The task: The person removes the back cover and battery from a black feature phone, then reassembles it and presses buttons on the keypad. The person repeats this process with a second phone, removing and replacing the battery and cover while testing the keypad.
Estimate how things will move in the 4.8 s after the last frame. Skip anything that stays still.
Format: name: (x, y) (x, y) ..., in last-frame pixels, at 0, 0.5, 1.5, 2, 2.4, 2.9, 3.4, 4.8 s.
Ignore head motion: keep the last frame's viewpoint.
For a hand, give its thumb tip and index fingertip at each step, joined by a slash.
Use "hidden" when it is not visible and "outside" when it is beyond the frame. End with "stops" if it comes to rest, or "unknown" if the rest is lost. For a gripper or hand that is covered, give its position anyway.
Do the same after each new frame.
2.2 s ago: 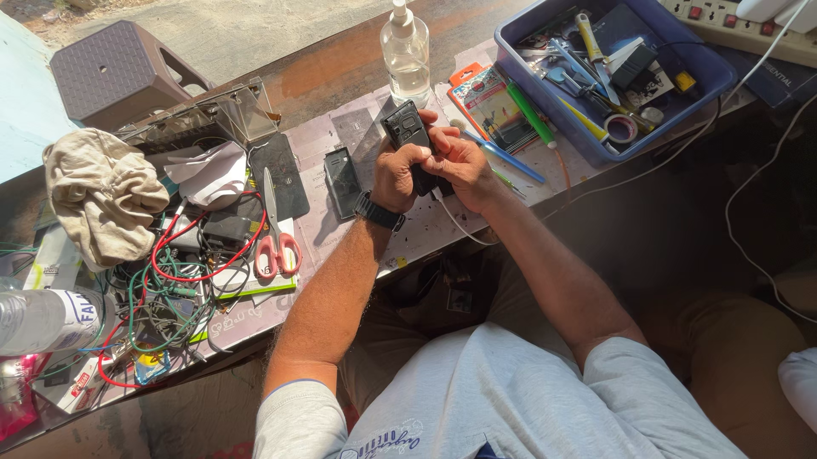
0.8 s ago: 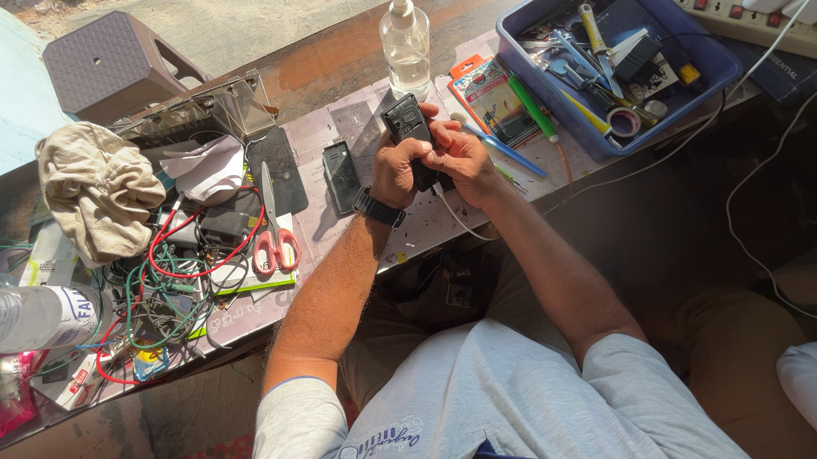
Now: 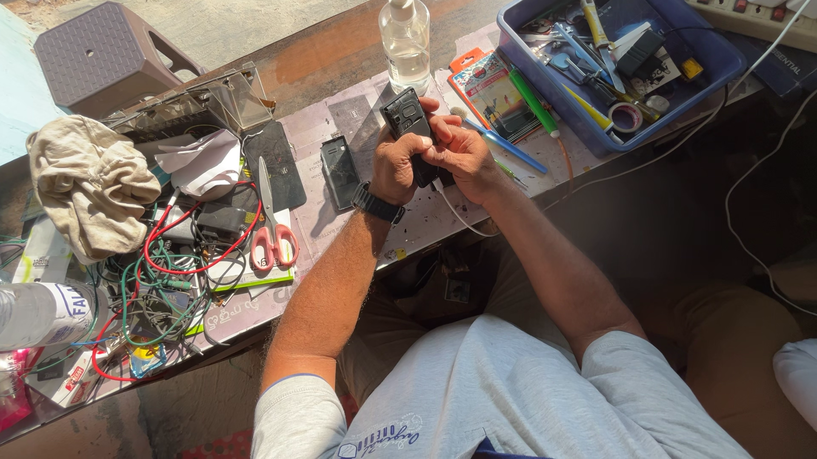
black phone battery: (423, 168) (412, 150) hidden hidden hidden hidden hidden hidden
left hand: (419, 143)/(429, 107) (402, 124)/(426, 106) (350, 162)/(353, 81) (341, 117)/(406, 73) (345, 106)/(414, 75) (343, 106)/(417, 76) (346, 104)/(420, 77) (358, 101)/(424, 81)
right hand: (428, 150)/(429, 151) (422, 154)/(426, 152) (347, 177)/(336, 96) stops

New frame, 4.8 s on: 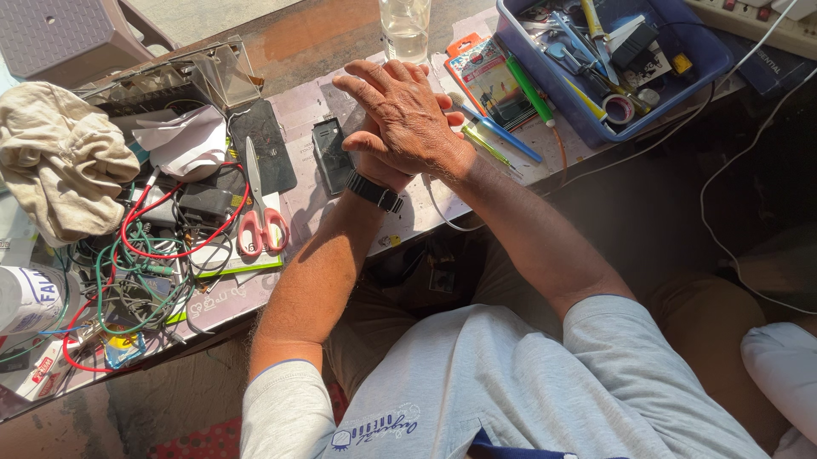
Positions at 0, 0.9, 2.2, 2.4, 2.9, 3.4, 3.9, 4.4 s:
right hand: (345, 159)/(335, 78) (341, 123)/(347, 75) (353, 142)/(342, 68) stops

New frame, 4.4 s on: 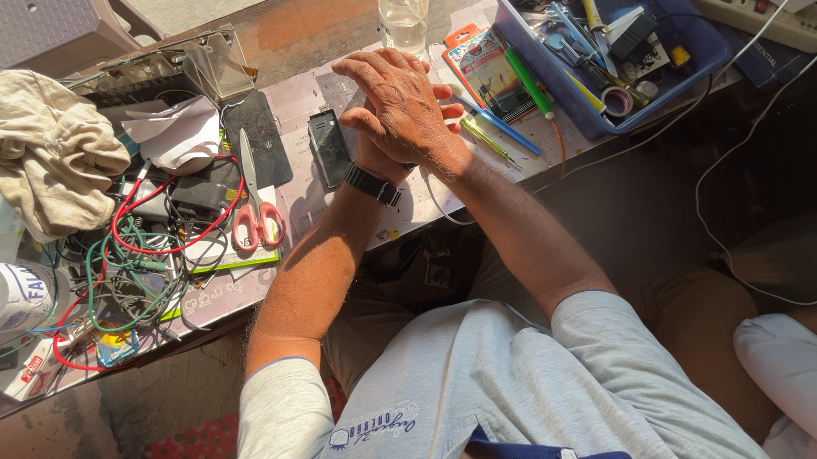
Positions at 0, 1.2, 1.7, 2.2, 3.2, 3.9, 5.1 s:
small lime-green screwdriver: (486, 140) (486, 140) (486, 140) (481, 144) (522, 125) (520, 125) (482, 97)
left hand: (354, 77)/(421, 64) (442, 115)/(435, 102) (435, 115)/(426, 105) (440, 120)/(431, 105) (417, 116)/(428, 110) (418, 113)/(431, 105) (395, 99)/(446, 100)
right hand: (349, 131)/(342, 64) (455, 147)/(460, 133) (548, 126)/(551, 133) (492, 158)/(493, 140) (516, 125)/(514, 132) (518, 126)/(513, 128) (475, 100)/(466, 93)

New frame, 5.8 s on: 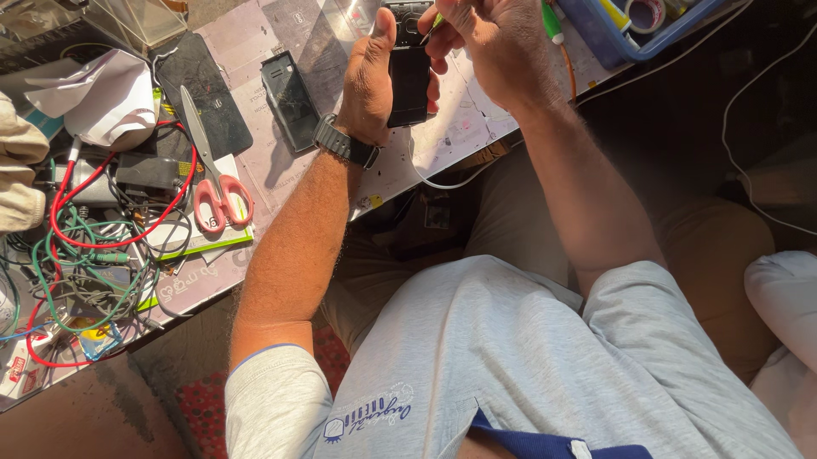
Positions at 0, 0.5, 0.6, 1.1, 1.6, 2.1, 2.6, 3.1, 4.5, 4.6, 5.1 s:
black feature phone: (407, 61) (406, 61) (407, 58) (395, 63) (395, 62) (385, 62) (379, 50) (372, 40) (380, 45) (378, 44) (377, 50)
black phone battery: (408, 82) (410, 86) (409, 88) (491, 58) (477, 77) (478, 87) stops
small lime-green screwdriver: (438, 22) (477, 28) (446, 46) (543, 40) (541, 41) (480, 39) (508, 60) stops
left hand: (379, 18)/(431, 52) (398, 39)/(434, 34) (396, 34)/(434, 41) (349, 14)/(414, 40) (354, 15)/(415, 39) (339, 14)/(397, 33) (322, 17)/(387, 20) (316, 9)/outside (322, 13)/(386, 10) (323, 12)/(387, 14) (318, 13)/(385, 20)
right hand: outside/(437, 18) (443, 46)/(451, 33) (416, 76)/(435, 55) (509, 36)/(495, 36) (488, 61)/(484, 49) (476, 61)/(500, 53) (385, 74)/outside (380, 75)/outside (379, 75)/outside (381, 75)/outside (392, 71)/outside

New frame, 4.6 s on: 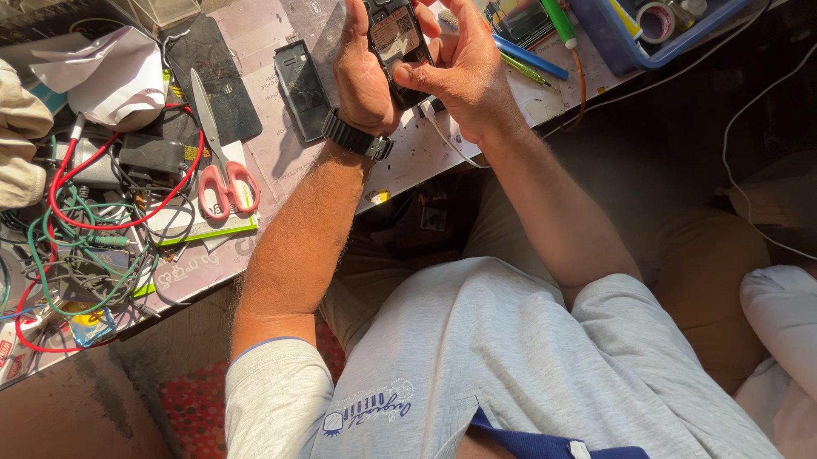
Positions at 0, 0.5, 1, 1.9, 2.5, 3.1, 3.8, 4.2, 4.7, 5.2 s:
black feature phone: (397, 41) (395, 47) (380, 20) (385, 24) (390, 46) (395, 47) (396, 46) (395, 46) (395, 30) (396, 27)
left hand: (345, 5)/(408, 12) (341, 6)/(406, 18) outside outside (339, 12)/(402, 12) (345, 16)/(407, 10) (341, 12)/outside (341, 13)/outside (397, 27)/outside (396, 23)/outside
right hand: (398, 71)/outside (408, 68)/outside (395, 60)/outside (388, 68)/(388, 32) (390, 79)/(389, 49) (395, 58)/(394, 46) (387, 42)/(389, 39) (387, 36)/(389, 35) (415, 18)/(408, 45) (415, 11)/(408, 37)

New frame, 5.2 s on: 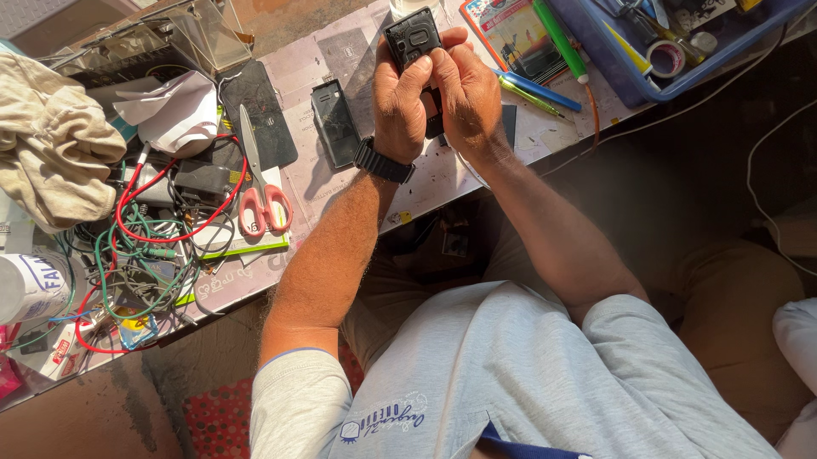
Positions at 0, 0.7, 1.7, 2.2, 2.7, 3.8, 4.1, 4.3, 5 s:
left hand: (421, 63)/(425, 31) (421, 60)/(425, 28) (422, 60)/(425, 27) (422, 59)/(425, 28) (420, 62)/(423, 27) (428, 73)/(438, 32) (426, 74)/(435, 35) (417, 63)/(434, 32) (391, 51)/(435, 33)
right hand: (437, 53)/(431, 75) (437, 50)/(429, 66) (438, 50)/(431, 73) (437, 51)/(429, 68) (439, 56)/(433, 71) (443, 53)/(434, 80) (441, 59)/(436, 82) (425, 68)/(424, 69) (439, 53)/(433, 78)

